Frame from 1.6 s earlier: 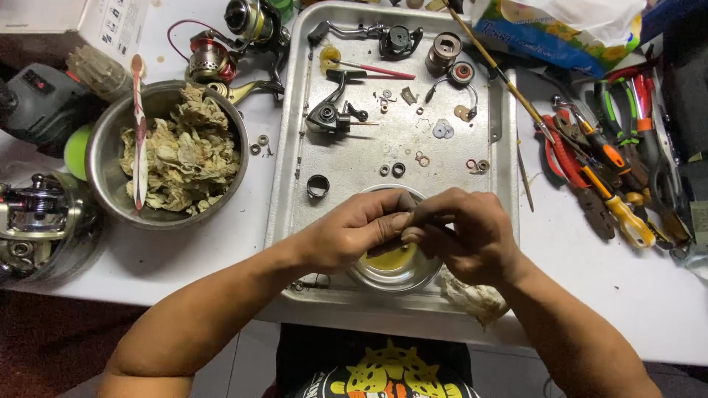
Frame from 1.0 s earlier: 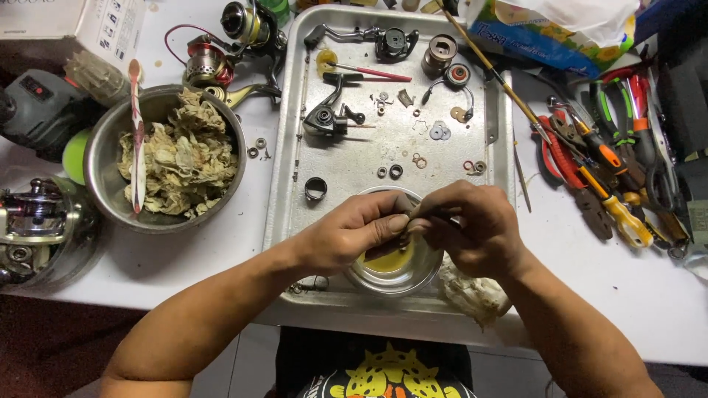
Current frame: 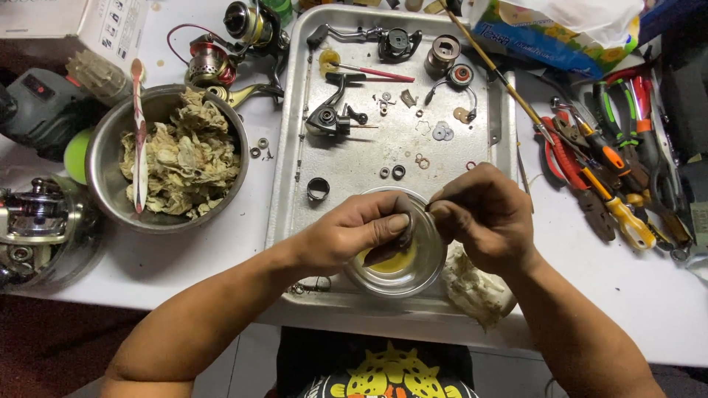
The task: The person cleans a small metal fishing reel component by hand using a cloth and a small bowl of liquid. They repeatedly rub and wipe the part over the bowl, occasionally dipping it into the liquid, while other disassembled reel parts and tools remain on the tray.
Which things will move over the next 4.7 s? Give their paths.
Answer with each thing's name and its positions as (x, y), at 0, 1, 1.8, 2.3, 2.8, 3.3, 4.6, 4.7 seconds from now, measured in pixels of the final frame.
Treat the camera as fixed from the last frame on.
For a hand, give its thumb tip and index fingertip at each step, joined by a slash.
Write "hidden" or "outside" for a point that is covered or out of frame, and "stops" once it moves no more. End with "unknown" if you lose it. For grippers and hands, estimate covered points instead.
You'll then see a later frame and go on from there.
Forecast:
small thin metal reel part: (405, 232) (401, 236) (406, 243) (407, 246) (406, 248) stops
left hand: (405, 215)/(419, 229) (407, 218)/(420, 230) (408, 230)/(421, 243) (411, 228)/(420, 244) (410, 231)/(415, 248) (412, 233)/(414, 251) (412, 238)/(417, 257) (411, 238)/(417, 257)
right hand: (439, 206)/(439, 200) (404, 234)/(410, 224) (411, 235)/(410, 219) (409, 241)/(414, 240) (409, 246)/(410, 241) (405, 253)/(407, 239) (416, 243)/(424, 235) (407, 254)/(417, 246)

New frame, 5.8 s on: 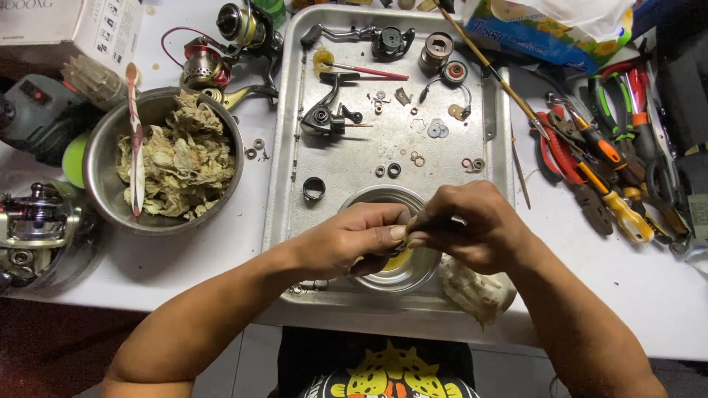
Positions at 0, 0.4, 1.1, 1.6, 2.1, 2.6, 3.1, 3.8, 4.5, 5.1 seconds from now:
small thin metal reel part: (400, 244) (398, 245) (396, 241) (398, 241) (401, 243) (403, 250) (407, 242) (407, 216) (408, 225) (408, 229)
left hand: (405, 231)/(412, 247) (403, 231)/(413, 248) (398, 226)/(410, 241) (398, 227)/(410, 245) (401, 231)/(416, 249) (402, 239)/(415, 256) (405, 245)/(412, 242) (403, 216)/(412, 214) (401, 222)/(407, 228) (402, 224)/(406, 232)
right hand: (405, 238)/(413, 230) (401, 246)/(409, 238) (399, 245)/(409, 239) (402, 237)/(408, 232) (406, 230)/(412, 225) (425, 206)/(428, 198) (436, 199)/(430, 196) (419, 220)/(424, 227) (414, 228)/(430, 233) (413, 234)/(431, 237)

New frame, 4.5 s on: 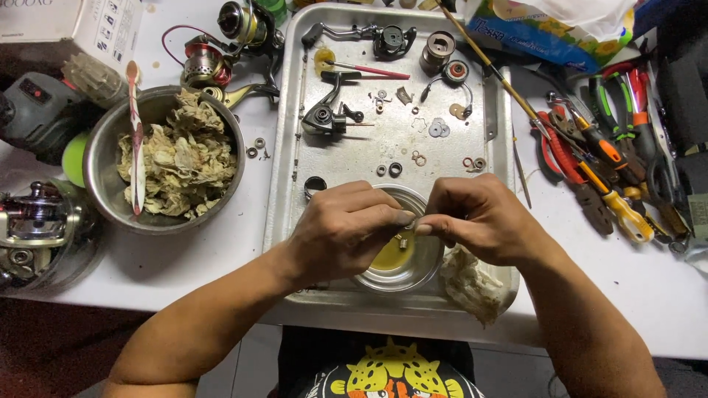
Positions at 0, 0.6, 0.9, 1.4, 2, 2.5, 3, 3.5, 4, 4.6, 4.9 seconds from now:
left hand: (402, 222)/(408, 228) (403, 223)/(407, 232) (405, 227)/(407, 234) (403, 218)/(411, 210) (406, 221)/(414, 220) (409, 222)/(418, 220) (400, 222)/(412, 218) (402, 225)/(409, 222) (401, 222)/(409, 218) (403, 221)/(412, 217) (412, 230)/(421, 223)
right hand: (415, 227)/(431, 233) (414, 234)/(432, 237) (404, 236)/(425, 239) (419, 214)/(432, 227) (415, 218)/(435, 226) (420, 217)/(437, 224) (423, 212)/(432, 226) (415, 217)/(423, 215) (409, 219)/(422, 219) (435, 207)/(446, 216) (428, 214)/(434, 222)

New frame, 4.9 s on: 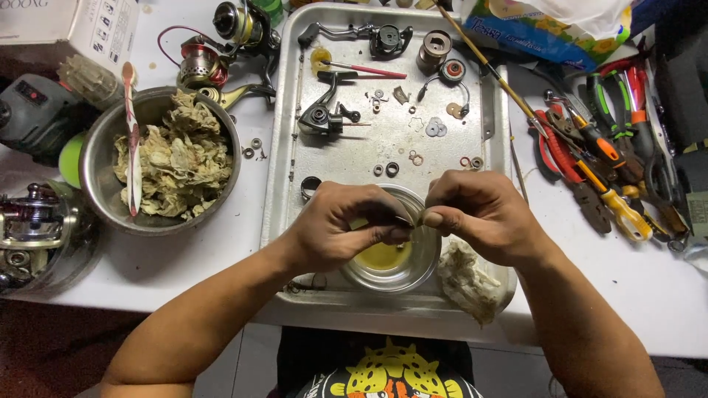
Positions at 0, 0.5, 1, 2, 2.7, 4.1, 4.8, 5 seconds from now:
small thin metal reel part: (405, 223) (403, 225) (401, 229) (398, 227) (400, 227) (397, 214) stops
small scrap of abrasive cloth: (420, 218) (410, 221) (408, 224) (406, 228) (420, 221) hidden hidden hidden
left hand: (406, 229)/(415, 223) (407, 236)/(415, 232) (409, 239)/(416, 233) (395, 213)/(406, 227) (409, 235)/(409, 225) (397, 223)/(392, 225) (396, 216)/(390, 222) (394, 217)/(390, 224)
right hand: (422, 214)/(429, 221) (418, 220)/(425, 236) (410, 225)/(409, 224) (408, 231)/(405, 227) (423, 213)/(423, 211) (406, 201)/(413, 206) (399, 201)/(407, 210) (399, 201)/(407, 211)

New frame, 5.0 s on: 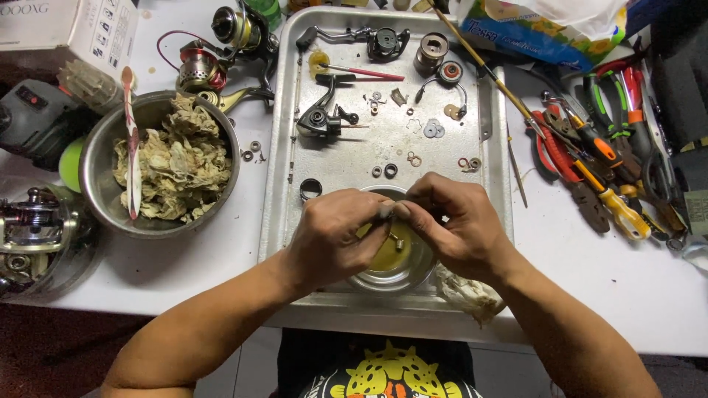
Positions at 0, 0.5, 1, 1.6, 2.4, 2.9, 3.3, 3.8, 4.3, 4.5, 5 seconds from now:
left hand: (391, 218)/(388, 224) (396, 223)/(393, 225) (396, 221)/(395, 226) (391, 223)/(393, 225) (390, 216)/(401, 214) (392, 217)/(395, 218) (393, 221)/(396, 223) (394, 221)/(395, 221) stops
right hand: (397, 202)/(404, 211) (396, 198)/(405, 208) (399, 197)/(405, 212) (407, 184)/(409, 204) (408, 198)/(408, 212) (403, 200)/(404, 212) stops

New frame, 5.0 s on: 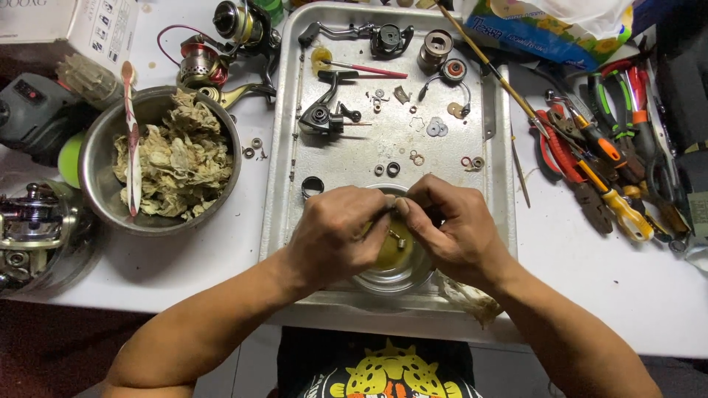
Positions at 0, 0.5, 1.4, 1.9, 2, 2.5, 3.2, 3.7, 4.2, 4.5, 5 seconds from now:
small thin metal reel part: (393, 209) (394, 207) (392, 205) (395, 205) (396, 205) (398, 200) (396, 204) (394, 206) (396, 214) (400, 220) (400, 221)
small scrap of abrasive cloth: hidden hidden hidden hidden hidden (411, 198) (403, 197) (400, 203) (398, 208) (406, 213) (407, 213)
left hand: (392, 216)/(393, 217) (391, 216)/(391, 220) (390, 215)/(384, 222) (392, 219)/(391, 223) (392, 221)/(391, 226) (401, 214)/(396, 214) (393, 213)/(399, 214) (389, 215)/(398, 216) (398, 221)/(402, 222) (400, 222)/(404, 224) (403, 223)/(409, 225)
right hand: (401, 201)/(402, 213) (402, 197)/(403, 210) (399, 197)/(405, 212) (402, 195)/(405, 209) (403, 192)/(406, 206) (420, 187)/(417, 207) (405, 191)/(407, 210) (400, 198)/(401, 218) (399, 207)/(397, 217) (403, 209)/(401, 224) (401, 222)/(401, 227)

